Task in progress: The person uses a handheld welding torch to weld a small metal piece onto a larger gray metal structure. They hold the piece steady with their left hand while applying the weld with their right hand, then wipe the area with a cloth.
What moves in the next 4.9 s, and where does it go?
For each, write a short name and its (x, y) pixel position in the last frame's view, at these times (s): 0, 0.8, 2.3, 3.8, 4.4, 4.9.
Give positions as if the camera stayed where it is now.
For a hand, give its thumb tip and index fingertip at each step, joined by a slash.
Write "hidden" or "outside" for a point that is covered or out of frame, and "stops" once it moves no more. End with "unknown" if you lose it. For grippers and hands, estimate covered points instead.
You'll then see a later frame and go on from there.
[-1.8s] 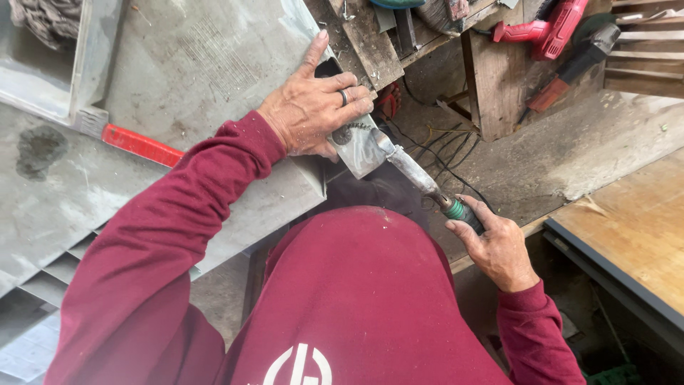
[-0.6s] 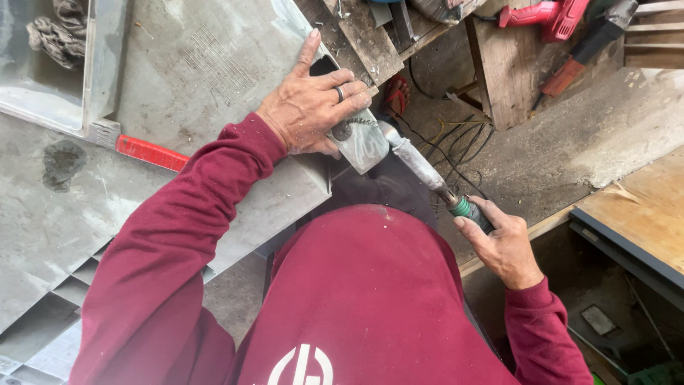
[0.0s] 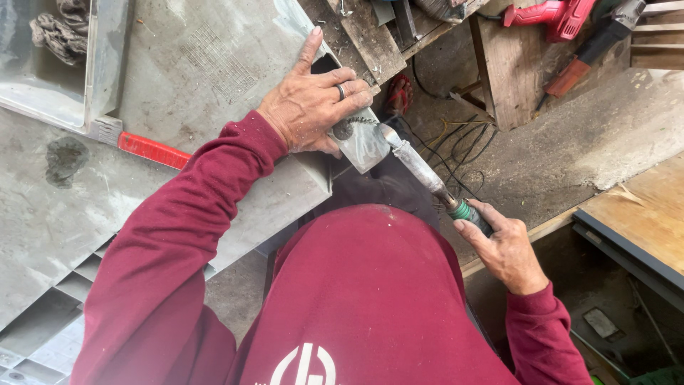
soldering iron with green grip: (439, 190) (436, 185) (420, 199) (407, 211) (424, 199) (427, 197)
right hand: (459, 224)/(466, 202) (458, 222)/(462, 200) (439, 234)/(445, 213) (418, 248)/(424, 231) (445, 239)/(450, 216) (446, 233)/(453, 210)

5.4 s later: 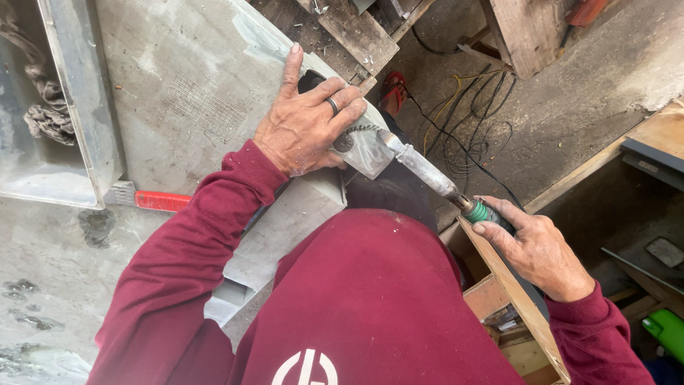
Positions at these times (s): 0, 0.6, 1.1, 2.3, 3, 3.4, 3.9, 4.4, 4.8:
soldering iron with green grip: (450, 191) (449, 199) (440, 199) (472, 172) (466, 159) (465, 162) (464, 160) (460, 160) (469, 163)
left hand: (337, 162)/(361, 101) (337, 163)/(358, 100) (338, 163)/(357, 103) (343, 155)/(361, 86) (337, 161)/(358, 96) (337, 160)/(357, 97) (336, 160)/(354, 98) stops
right hand: (477, 226)/(479, 201) (474, 237)/(471, 218) (464, 234)/(462, 215) (520, 194)/(495, 202) (520, 167)/(491, 184) (516, 169)/(489, 188) (513, 169)/(482, 185) (501, 167)/(474, 183) (509, 182)/(491, 191)

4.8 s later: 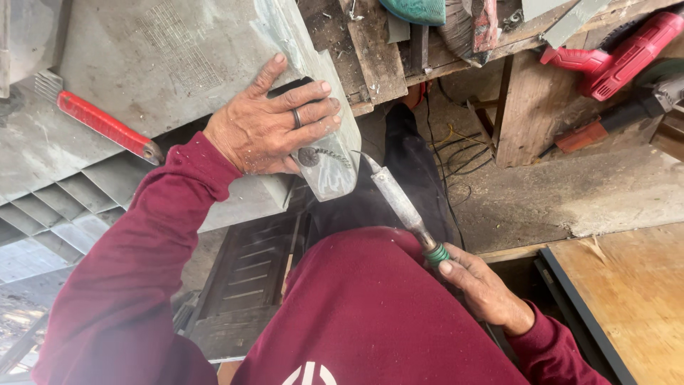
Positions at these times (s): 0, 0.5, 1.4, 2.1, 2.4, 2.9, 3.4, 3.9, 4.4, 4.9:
soldering iron with green grip: (416, 226) (416, 224) (412, 226) (406, 225) (408, 222) (412, 229) (405, 228) (402, 227) (395, 224) (387, 218)
left hand: (290, 171)/(337, 116) (290, 173)/(338, 118) (291, 169)/(333, 119) (291, 167)/(333, 116) (292, 170)/(332, 116) (294, 170)/(333, 116) (292, 169)/(332, 117) (291, 171)/(331, 120) (292, 172)/(328, 120) (299, 170)/(323, 118)
right hand: (439, 263)/(421, 260) (445, 262)/(424, 258) (438, 267)/(419, 246) (426, 269)/(410, 249) (430, 263)/(421, 265) (426, 276)/(422, 259) (416, 276)/(429, 249) (413, 271)/(428, 244) (402, 265)/(420, 240) (393, 261)/(412, 234)

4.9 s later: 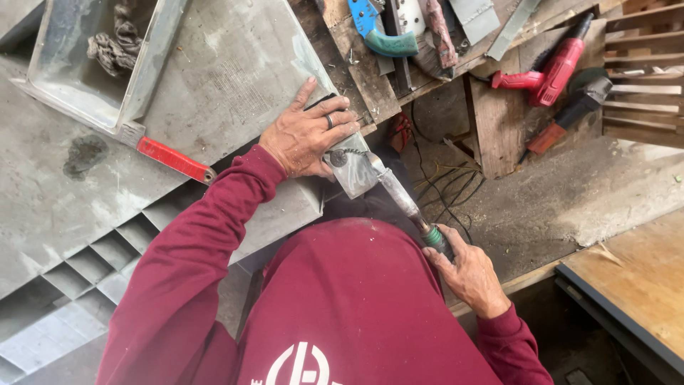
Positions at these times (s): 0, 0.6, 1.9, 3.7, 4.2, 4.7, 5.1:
soldering iron with green grip: (415, 214) (414, 215) (403, 167) (379, 155) (451, 156) (460, 153) (454, 150)
crumpled gray cloth rag: (115, 49) (115, 49) (115, 49) hidden (310, 156) hidden hidden
left hand: (336, 177)/(355, 126) (333, 178)/(357, 127) (333, 181)/(348, 144) unknown
right hand: (428, 250)/(439, 226) (427, 256)/(437, 231) (377, 207)/(388, 195) (365, 197)/(375, 183) (438, 205)/(444, 188) (457, 202)/(458, 184) (454, 199)/(454, 181)

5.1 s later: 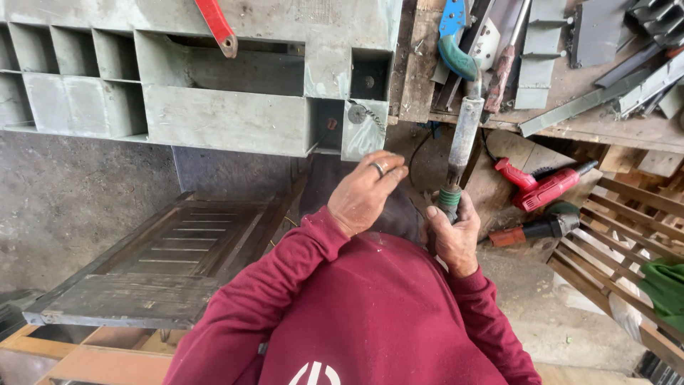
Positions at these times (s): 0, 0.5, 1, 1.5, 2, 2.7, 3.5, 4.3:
soldering iron with green grip: (456, 167) (456, 184) (470, 168) (454, 184) (450, 178) (420, 192) stops
left hand: (390, 173)/(400, 159) (363, 156)/(371, 143) (386, 123)/(396, 109) (395, 131)/(402, 113) (409, 58)/(411, 48) (370, 119)/(367, 95) stops
right hand: (430, 210)/(439, 195) (444, 225)/(448, 206) (447, 221)/(455, 196) (436, 228)/(454, 206) (441, 221)/(449, 204) (438, 230)/(428, 210) (440, 227)/(428, 209) (441, 225)/(427, 207)

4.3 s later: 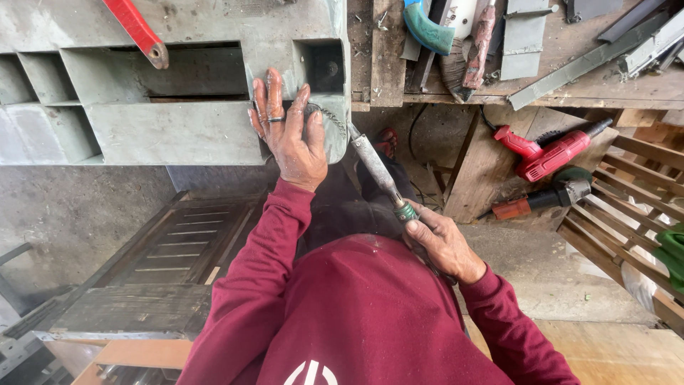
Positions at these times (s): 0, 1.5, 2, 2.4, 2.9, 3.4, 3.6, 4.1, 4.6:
soldering iron with green grip: (391, 190) (394, 185) (394, 186) (391, 193) (392, 193) (394, 186) (378, 189) (356, 186) (356, 187)
left hand: (317, 114)/(309, 88) (316, 115)/(309, 88) (316, 115)/(309, 89) (315, 115)/(308, 89) (311, 116)/(306, 88) (299, 114)/(299, 88) (292, 105)/(295, 87) (291, 104)/(294, 88) (284, 110)/(294, 77)
right hand: (409, 223)/(400, 200) (419, 216)/(401, 202) (415, 219)/(401, 201) (411, 225)/(401, 206) (409, 228)/(404, 201) (405, 233)/(420, 188) (391, 238)/(408, 192) (364, 244)/(384, 195) (357, 240)/(384, 195)

